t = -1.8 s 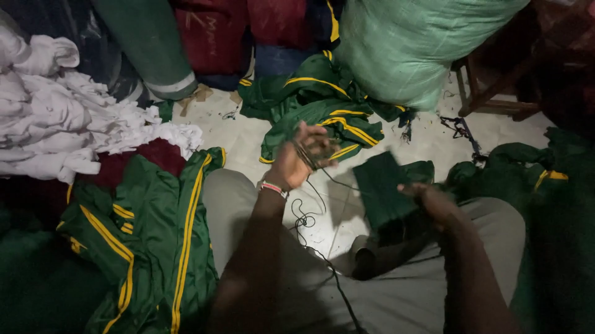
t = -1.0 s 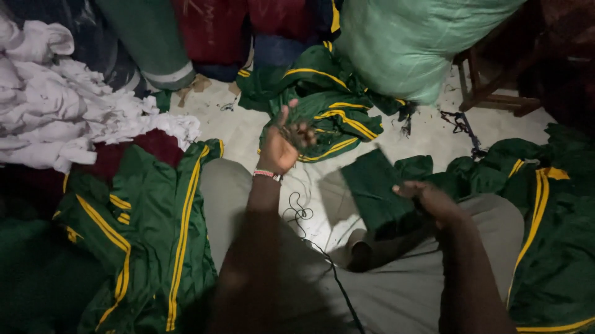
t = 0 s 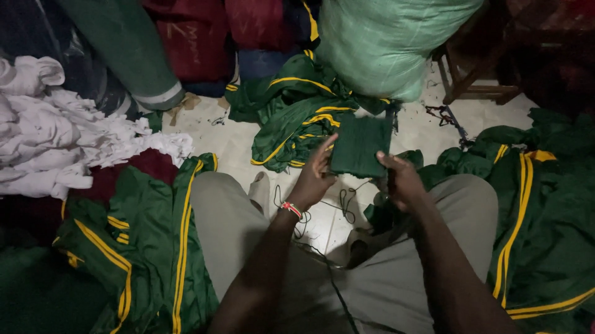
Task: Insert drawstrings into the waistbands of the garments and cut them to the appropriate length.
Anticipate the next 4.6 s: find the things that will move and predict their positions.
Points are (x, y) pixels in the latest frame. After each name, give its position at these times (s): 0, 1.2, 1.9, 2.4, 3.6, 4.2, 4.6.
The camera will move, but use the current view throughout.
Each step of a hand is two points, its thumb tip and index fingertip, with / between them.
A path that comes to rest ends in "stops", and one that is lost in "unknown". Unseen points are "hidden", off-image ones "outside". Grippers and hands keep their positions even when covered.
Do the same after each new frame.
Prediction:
flat spool of green drawstring cord: (361, 146) (297, 154) (345, 163) (344, 161) (347, 167) (342, 161) (347, 160)
left hand: (336, 176)/(336, 130) (268, 149)/(263, 147) (322, 171)/(329, 197) (316, 167)/(316, 153) (318, 160)/(323, 157) (318, 159)/(315, 155) (319, 157)/(323, 154)
right hand: (375, 147)/(371, 157) (350, 191)/(347, 199) (370, 164)/(371, 167) (377, 161)/(371, 163) (374, 159)/(372, 158) (365, 164)/(365, 162) (386, 151)/(380, 158)

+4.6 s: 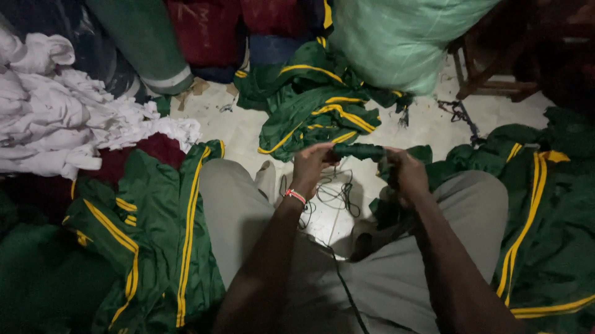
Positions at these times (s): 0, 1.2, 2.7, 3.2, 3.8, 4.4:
flat spool of green drawstring cord: (358, 151) (355, 157) (423, 129) (379, 185) (405, 144) (364, 168)
left hand: (330, 147)/(334, 144) (335, 152)/(327, 142) (351, 165)/(354, 176) (298, 117)/(321, 111) (326, 174)/(321, 171) (327, 144)/(324, 134)
right hand: (399, 144)/(392, 150) (377, 158)/(383, 149) (444, 135)/(430, 145) (390, 160)/(386, 163) (428, 141)/(424, 145) (377, 149)/(376, 155)

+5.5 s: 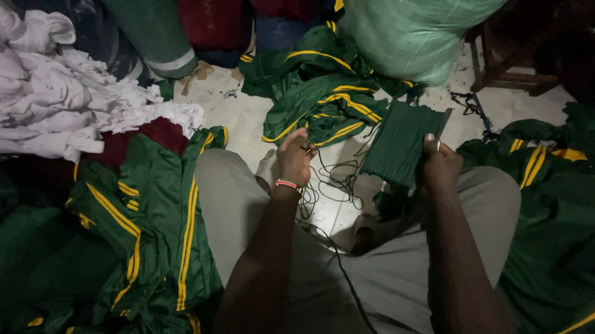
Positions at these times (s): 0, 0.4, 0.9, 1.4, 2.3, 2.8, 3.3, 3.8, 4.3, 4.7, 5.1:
flat spool of green drawstring cord: (404, 144) (373, 184) (385, 144) (353, 159) (363, 163) (375, 146) (358, 135) (359, 147) (361, 167) (370, 153) (376, 133)
left hand: (305, 137)/(307, 130) (324, 141)/(327, 134) (340, 131)/(376, 149) (351, 149)/(342, 134) (341, 140)/(329, 127) (343, 150)/(349, 131) (341, 128)/(321, 109) (338, 137)/(337, 146) (341, 145)/(332, 137) (332, 145)/(341, 130) (352, 146)/(346, 138)
right hand: (424, 133)/(416, 140) (391, 173)/(389, 173) (411, 137)/(402, 143) (371, 165)/(369, 145) (376, 152)/(389, 136) (405, 162)/(405, 159) (393, 146)/(390, 134) (369, 152)/(376, 148) (376, 150)/(390, 138) (399, 137)/(395, 140) (414, 147)/(406, 147)

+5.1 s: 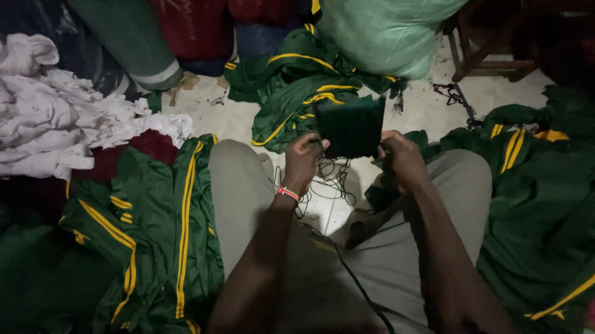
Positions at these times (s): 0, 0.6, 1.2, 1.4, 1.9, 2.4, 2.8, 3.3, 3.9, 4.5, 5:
flat spool of green drawstring cord: (351, 128) (352, 136) (319, 162) (318, 139) (333, 134) (349, 165) (363, 117) (363, 165) (349, 168) (381, 116) (387, 135)
left hand: (329, 142)/(323, 135) (333, 152)/(329, 130) (288, 143)/(288, 140) (280, 146)/(287, 141) (310, 136)/(309, 137) (271, 107)/(282, 93) (345, 162)/(372, 187) (265, 110)/(290, 101) (302, 135)/(307, 116) (361, 188)/(370, 198) (305, 112)/(319, 124)
right hand: (387, 139)/(380, 139) (389, 129)/(388, 132) (337, 141)/(338, 134) (335, 146)/(338, 140) (350, 133)/(355, 137) (384, 164)/(368, 158) (385, 128)/(376, 132) (390, 152)/(382, 154) (386, 153)/(379, 150) (407, 134)/(405, 134) (429, 136)/(420, 136)

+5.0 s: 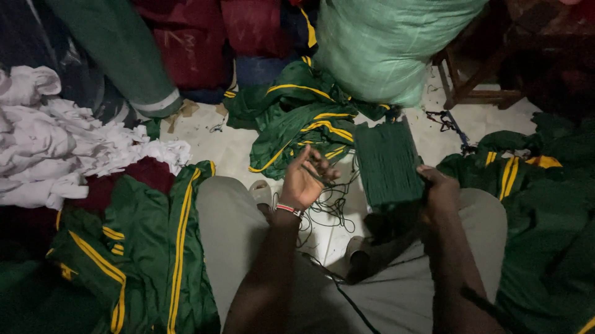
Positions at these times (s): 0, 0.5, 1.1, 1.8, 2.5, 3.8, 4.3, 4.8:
flat spool of green drawstring cord: (388, 163) (358, 188) (400, 158) (370, 201) (360, 207) (378, 189) (378, 190) (379, 181)
left hand: (308, 143)/(322, 154) (313, 144)/(330, 146) (362, 202)/(382, 209) (299, 147)/(319, 135) (303, 178)/(302, 155) (323, 177)/(336, 161) (294, 161)/(291, 149) (349, 201)/(343, 199)
right hand: (429, 165)/(421, 165) (397, 177)/(388, 178) (415, 167)/(417, 167) (402, 183)/(394, 183) (392, 190)/(394, 200) (402, 184)/(400, 195) (408, 185)/(406, 184) (409, 174)/(407, 175)

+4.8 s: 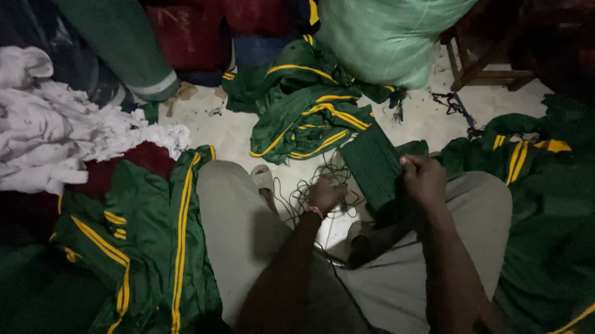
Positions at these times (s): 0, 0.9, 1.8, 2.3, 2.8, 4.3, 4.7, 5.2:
flat spool of green drawstring cord: (376, 167) (415, 130) (365, 194) (365, 146) (351, 199) (367, 169) (358, 171) (370, 159)
left hand: (346, 187)/(339, 186) (351, 208)/(350, 210) (283, 130)/(293, 123) (324, 160)/(342, 120) (284, 119)/(308, 132) (298, 142)/(310, 118) (304, 134)/(327, 156) (305, 136)/(320, 156)
right hand: (407, 160)/(405, 160) (434, 150)/(428, 152) (387, 183)/(396, 193) (394, 155)/(387, 160) (377, 177)/(372, 188) (393, 159)/(392, 165) (388, 158)/(380, 166) (400, 151)/(393, 160)

